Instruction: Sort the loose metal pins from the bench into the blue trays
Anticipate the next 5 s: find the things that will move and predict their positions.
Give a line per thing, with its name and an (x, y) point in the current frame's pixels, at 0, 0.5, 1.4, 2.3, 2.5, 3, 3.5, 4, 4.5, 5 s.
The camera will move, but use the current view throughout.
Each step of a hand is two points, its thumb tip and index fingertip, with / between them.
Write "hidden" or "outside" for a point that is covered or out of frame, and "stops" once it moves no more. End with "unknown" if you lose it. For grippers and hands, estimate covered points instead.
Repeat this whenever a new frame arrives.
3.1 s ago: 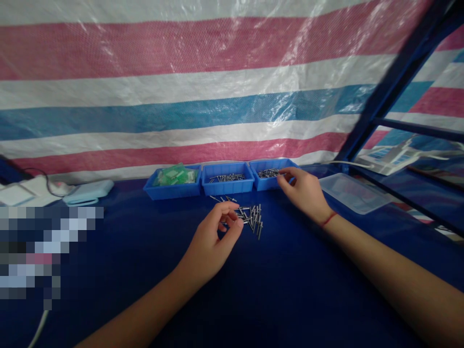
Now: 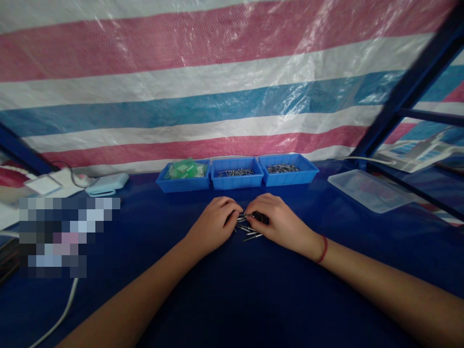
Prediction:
metal pin: hidden (231, 215) (247, 209) (250, 207) (255, 204) (254, 208) hidden hidden hidden hidden
metal pin: hidden hidden hidden hidden hidden hidden hidden (228, 221) (249, 209) (251, 209)
left hand: (236, 211)/(244, 212) (238, 213)/(244, 206) (244, 210)/(246, 207) (243, 208)/(249, 206) (242, 207)/(248, 205) (244, 209)/(249, 214) (233, 209)/(237, 204) (225, 229)/(223, 231) (244, 212)/(246, 215) (251, 215)/(254, 216)
right hand: (250, 218)/(247, 219) (256, 206)/(253, 205) (247, 219)/(242, 223) (250, 213)/(250, 213) (255, 209)/(256, 206) (256, 213)/(256, 214) (296, 165)/(295, 161) (270, 192)/(265, 189) (253, 212)/(250, 210) (255, 210)/(250, 211)

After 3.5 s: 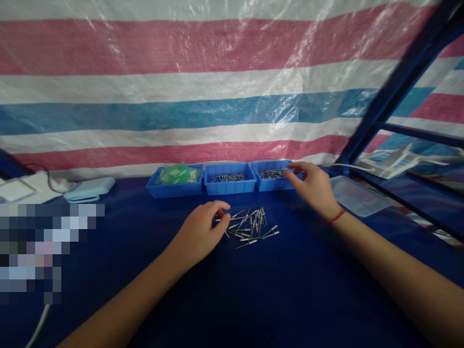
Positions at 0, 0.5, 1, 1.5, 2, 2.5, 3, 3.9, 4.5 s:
metal pin: hidden (222, 227) (244, 215) (246, 215) (243, 215) (241, 214) (286, 174) hidden hidden
left hand: (228, 215)/(231, 210) (219, 236)/(217, 238) (239, 218)/(241, 221) (246, 221)/(249, 222) (243, 220)/(246, 217) (241, 217)/(242, 213) (232, 208)/(234, 211) (237, 216)/(239, 219) (244, 218)/(247, 220)
right hand: (288, 171)/(287, 167) (264, 198)/(259, 195) (248, 218)/(245, 216) (250, 216)/(245, 217) (253, 215)/(250, 216) (250, 218)/(246, 222) (290, 172)/(288, 176) (252, 219)/(245, 216) (249, 218)/(245, 215)

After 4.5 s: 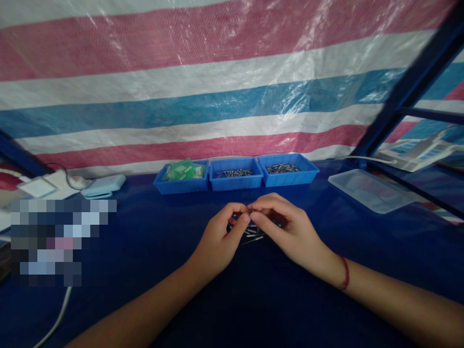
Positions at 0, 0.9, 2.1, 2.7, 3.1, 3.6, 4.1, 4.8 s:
metal pin: hidden hidden hidden (244, 220) (248, 213) (251, 217) (253, 209) (290, 170)
left hand: (249, 215)/(252, 217) (245, 216)/(245, 212) (226, 220)/(232, 224) (239, 217)/(245, 219) (245, 214)/(248, 211) (246, 213)/(249, 214) (243, 212)/(248, 214) (229, 212)/(231, 203)
right hand: (253, 215)/(250, 211) (255, 217)/(249, 217) (262, 207)/(257, 198) (251, 226)/(246, 231) (250, 221)/(245, 228) (251, 221)/(245, 224) (258, 212)/(256, 211) (288, 171)/(290, 160)

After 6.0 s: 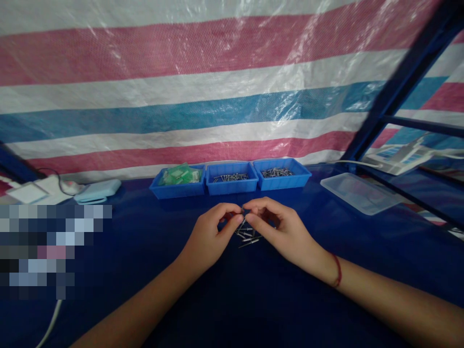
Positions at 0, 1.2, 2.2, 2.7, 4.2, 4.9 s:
metal pin: hidden hidden hidden hidden (248, 216) (255, 187)
left hand: (240, 217)/(243, 216) (242, 219)/(244, 219) (249, 240)/(249, 234) (252, 247)/(252, 243) (247, 222)/(251, 219) (236, 211)/(235, 202)
right hand: (248, 217)/(243, 211) (248, 215)/(243, 215) (273, 187)/(272, 194) (259, 204)/(261, 215) (250, 216)/(249, 220) (262, 194)/(260, 199)

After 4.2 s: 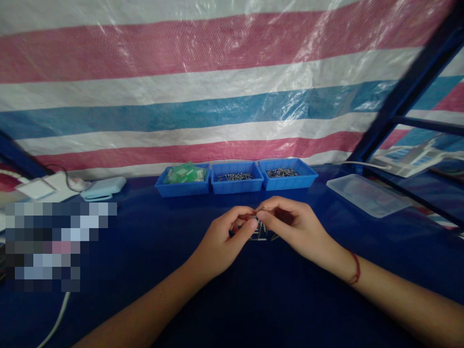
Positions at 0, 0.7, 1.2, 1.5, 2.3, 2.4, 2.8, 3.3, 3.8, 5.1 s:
metal pin: (255, 216) (263, 186) hidden hidden hidden hidden hidden hidden hidden hidden
left hand: (255, 221)/(258, 219) (244, 210)/(241, 201) (254, 241)/(256, 236) (251, 236)/(251, 234) (241, 236)/(241, 238) (240, 236)/(241, 237) (240, 232)/(240, 236) (249, 217)/(247, 208) (249, 215)/(248, 216) (240, 231)/(224, 239)
right hand: (258, 215)/(257, 219) (271, 193)/(267, 198) (280, 185)/(278, 176) (268, 204)/(263, 192) (262, 212)/(256, 210) (260, 215)/(255, 217) (257, 220)/(252, 224) (254, 222)/(247, 230) (255, 220)/(245, 223) (292, 172)/(292, 165)

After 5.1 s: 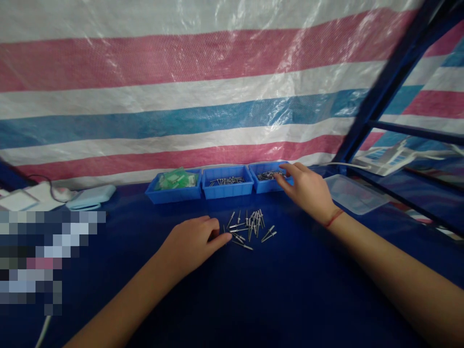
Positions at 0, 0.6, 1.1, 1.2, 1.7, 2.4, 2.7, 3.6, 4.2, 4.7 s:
metal pin: hidden (230, 223) (241, 220) (241, 220) (240, 220) (271, 167) hidden hidden hidden hidden
left hand: (230, 235)/(215, 243) (225, 229)/(224, 234) (242, 227)/(245, 229) (243, 228)/(246, 230) (244, 227)/(246, 229) (238, 222)/(237, 212) (223, 224)/(234, 224) (235, 219)/(240, 218) stops
right hand: (279, 175)/(279, 168) (254, 212)/(249, 207) (244, 220)/(243, 223) (244, 221)/(242, 223) (245, 222)/(242, 222) (277, 173)/(275, 176) (275, 180)/(272, 179) (244, 219)/(241, 223) (239, 228)/(240, 239) (238, 228)/(237, 235)

